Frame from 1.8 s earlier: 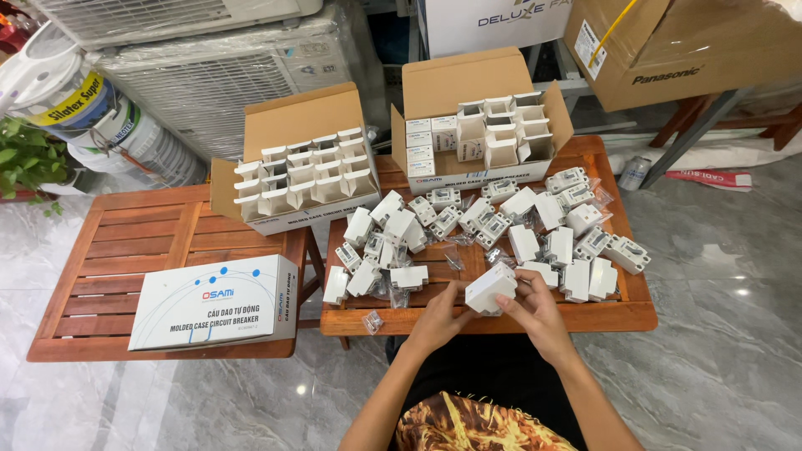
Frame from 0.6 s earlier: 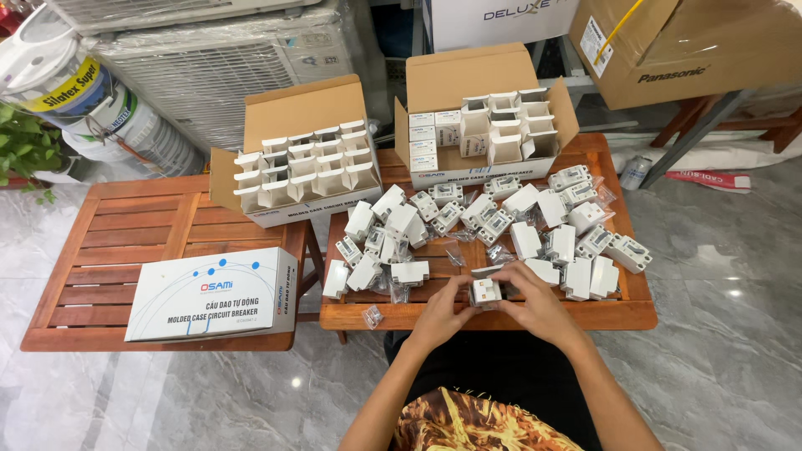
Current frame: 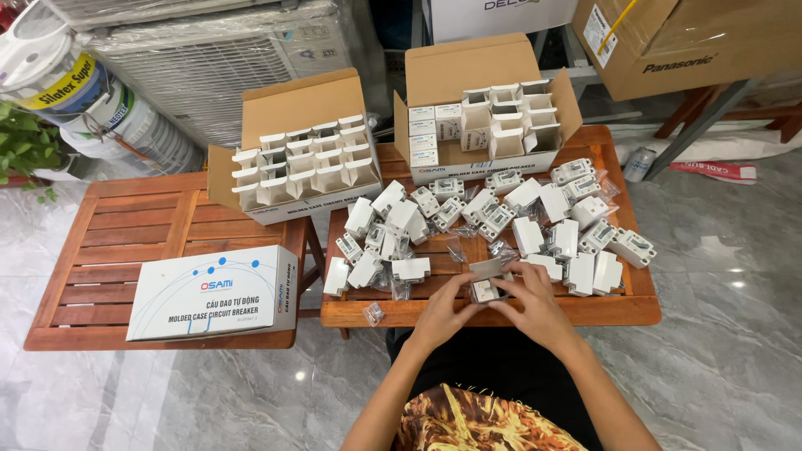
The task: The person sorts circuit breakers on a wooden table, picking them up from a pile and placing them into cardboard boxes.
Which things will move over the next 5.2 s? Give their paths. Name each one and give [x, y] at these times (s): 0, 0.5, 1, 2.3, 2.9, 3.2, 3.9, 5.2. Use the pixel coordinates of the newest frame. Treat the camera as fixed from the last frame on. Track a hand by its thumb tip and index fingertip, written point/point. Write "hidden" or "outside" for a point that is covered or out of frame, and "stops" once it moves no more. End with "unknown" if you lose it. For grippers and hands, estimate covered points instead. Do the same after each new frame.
white circuit breaker: [484, 292] [465, 295] [462, 294] hidden hidden hidden hidden hidden
small white product box: [485, 289] [470, 291] stops
small clear bag of screws: [500, 251] [500, 251] [496, 259] [475, 283] [464, 296] [463, 294] hidden hidden
left hand: [482, 307]/[479, 276] [460, 308]/[457, 281] [459, 307]/[456, 278] [461, 275]/[474, 269] [460, 302]/[458, 289] [458, 304]/[457, 280] [455, 286]/[458, 271] [459, 300]/[464, 296]
right hand: [491, 304]/[492, 285] [509, 265]/[500, 257] [495, 268]/[501, 264] [481, 295]/[472, 285] [480, 291]/[476, 287] [479, 288]/[477, 288] [485, 294]/[477, 283] [480, 298]/[473, 295]

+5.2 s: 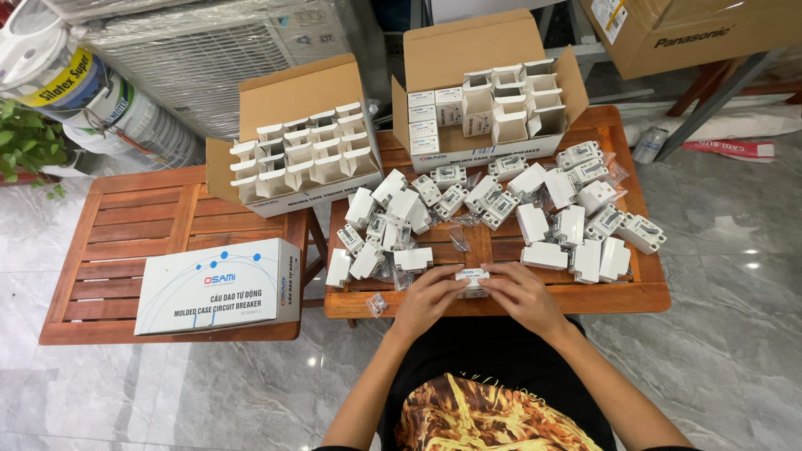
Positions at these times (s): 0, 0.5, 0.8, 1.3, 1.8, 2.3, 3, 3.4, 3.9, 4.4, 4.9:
small white product box: [472, 282] [472, 283] [472, 284] [473, 275] [455, 111] [456, 108] [454, 114] stops
white circuit breaker: [500, 209] [500, 209] [500, 209] [500, 209] [500, 209] [500, 209] [500, 209] [500, 209] [500, 209] [502, 222] [482, 268]
left hand: [464, 288]/[469, 283] [469, 299]/[472, 291] [467, 298]/[471, 291] [476, 290]/[474, 261] [452, 127]/[449, 97] [457, 130]/[452, 105] [452, 129]/[449, 107] [452, 130]/[448, 113] [462, 159]/[463, 142] [474, 310]/[475, 298] [467, 263]/[485, 248]
right hand: [486, 286]/[478, 283] [484, 293]/[481, 290] [481, 299]/[475, 290] [486, 288]/[486, 253] [474, 176]/[473, 155] [474, 166]/[470, 152] [475, 170]/[471, 166] [476, 169]/[471, 167] [503, 178]/[499, 164] [497, 225]/[505, 199] [481, 297]/[477, 254]

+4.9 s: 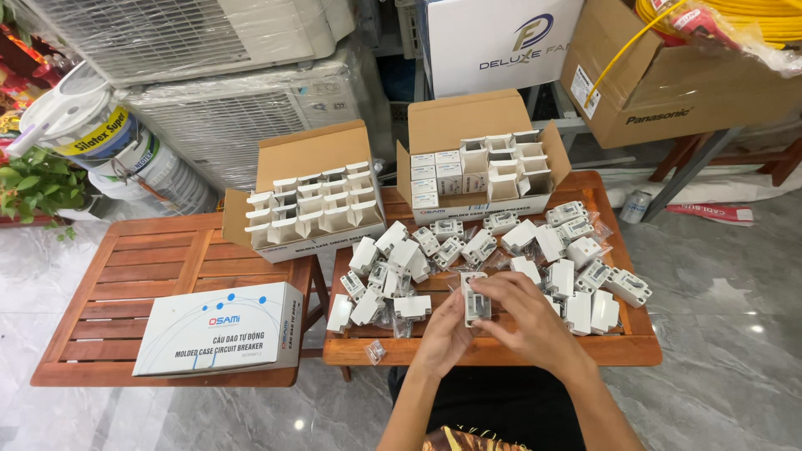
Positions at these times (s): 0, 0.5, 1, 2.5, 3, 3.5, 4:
white circuit breaker: [476, 299] [478, 305] [481, 317] [487, 302] stops
left hand: [463, 298]/[479, 285] [464, 304]/[482, 289] [468, 314]/[482, 299] [470, 302]/[491, 286] stops
right hand: [475, 328]/[471, 286] [482, 329]/[480, 291] [481, 321]/[482, 306] [503, 331]/[508, 287] [495, 334]/[495, 302] [490, 330]/[493, 322] [497, 337]/[511, 297]

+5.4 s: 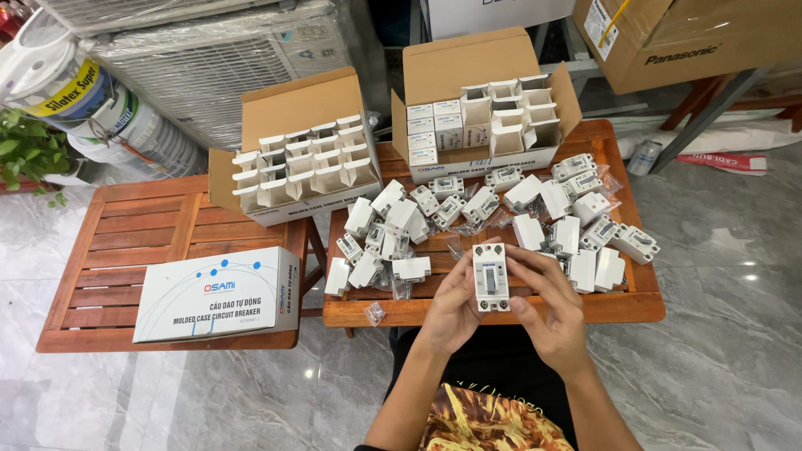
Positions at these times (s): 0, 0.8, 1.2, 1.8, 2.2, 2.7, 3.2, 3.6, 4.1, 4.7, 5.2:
white circuit breaker: [490, 277] [497, 274] [502, 279] [501, 286] [504, 290] [502, 292] [497, 288] [493, 283] [486, 280] [493, 282] [494, 284]
right hand: [510, 299]/[508, 263] [525, 286]/[508, 257] [518, 299]/[515, 257] [504, 304]/[507, 260] [512, 296]/[510, 267] [511, 286]/[508, 272] [516, 284]/[502, 263] [510, 285]/[502, 262] [502, 290]/[498, 261] [515, 288]/[505, 257] [497, 309]/[502, 268]

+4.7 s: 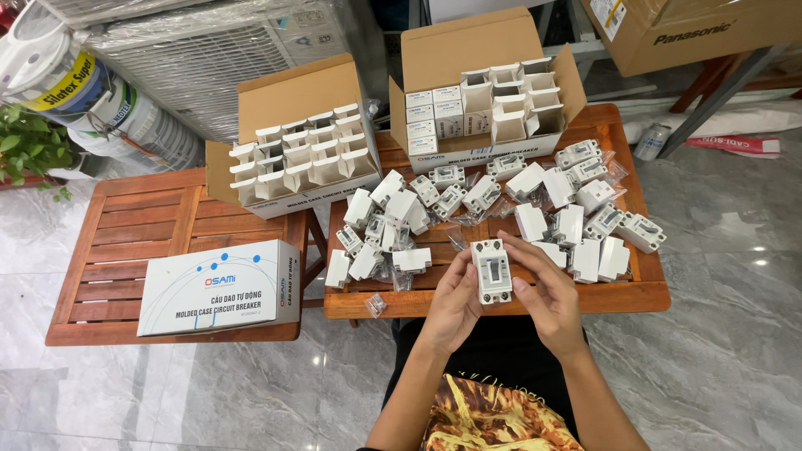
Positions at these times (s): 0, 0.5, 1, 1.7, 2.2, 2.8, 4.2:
left hand: [470, 265]/[485, 246] [474, 270]/[484, 249] [472, 268]/[490, 251] [477, 293]/[487, 254] [482, 293]/[494, 254] [510, 304]/[474, 236] [509, 299]/[487, 251]
right hand: [514, 278]/[504, 247] [496, 299]/[501, 258] [493, 300]/[496, 289] [495, 307]/[512, 268] [498, 304]/[516, 264] [523, 286]/[525, 254] [531, 292]/[524, 259]

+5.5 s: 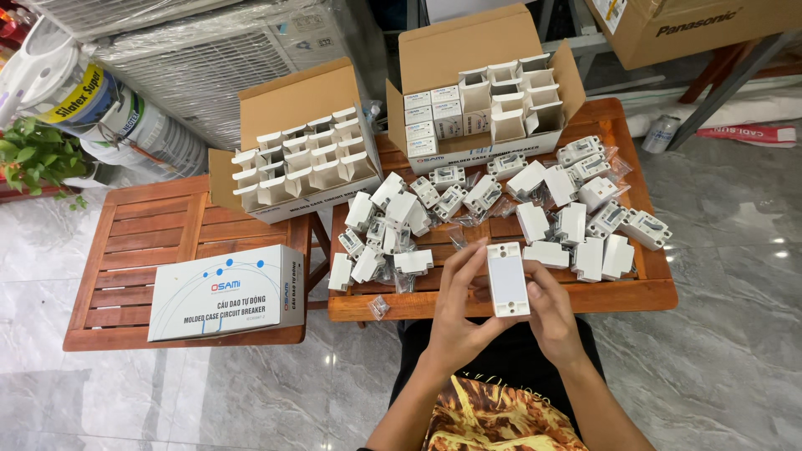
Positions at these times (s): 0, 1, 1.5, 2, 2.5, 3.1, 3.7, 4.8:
white circuit breaker: [508, 279] [507, 283] [503, 280] [502, 276] [505, 276] [510, 280] [510, 283] [516, 297]
left hand: [525, 313]/[484, 247] [510, 303]/[486, 254] [510, 304]/[479, 243] [513, 308]/[477, 240] [516, 306]/[483, 241] [515, 303]/[494, 253] [520, 311]/[491, 257] [499, 304]/[501, 273]
right hand: [532, 281]/[505, 262] [524, 291]/[516, 262] [520, 289]/[513, 267] [522, 284]/[509, 268] [527, 280]/[507, 262] [528, 285]/[504, 255] [534, 282]/[512, 258] [516, 312]/[514, 272]

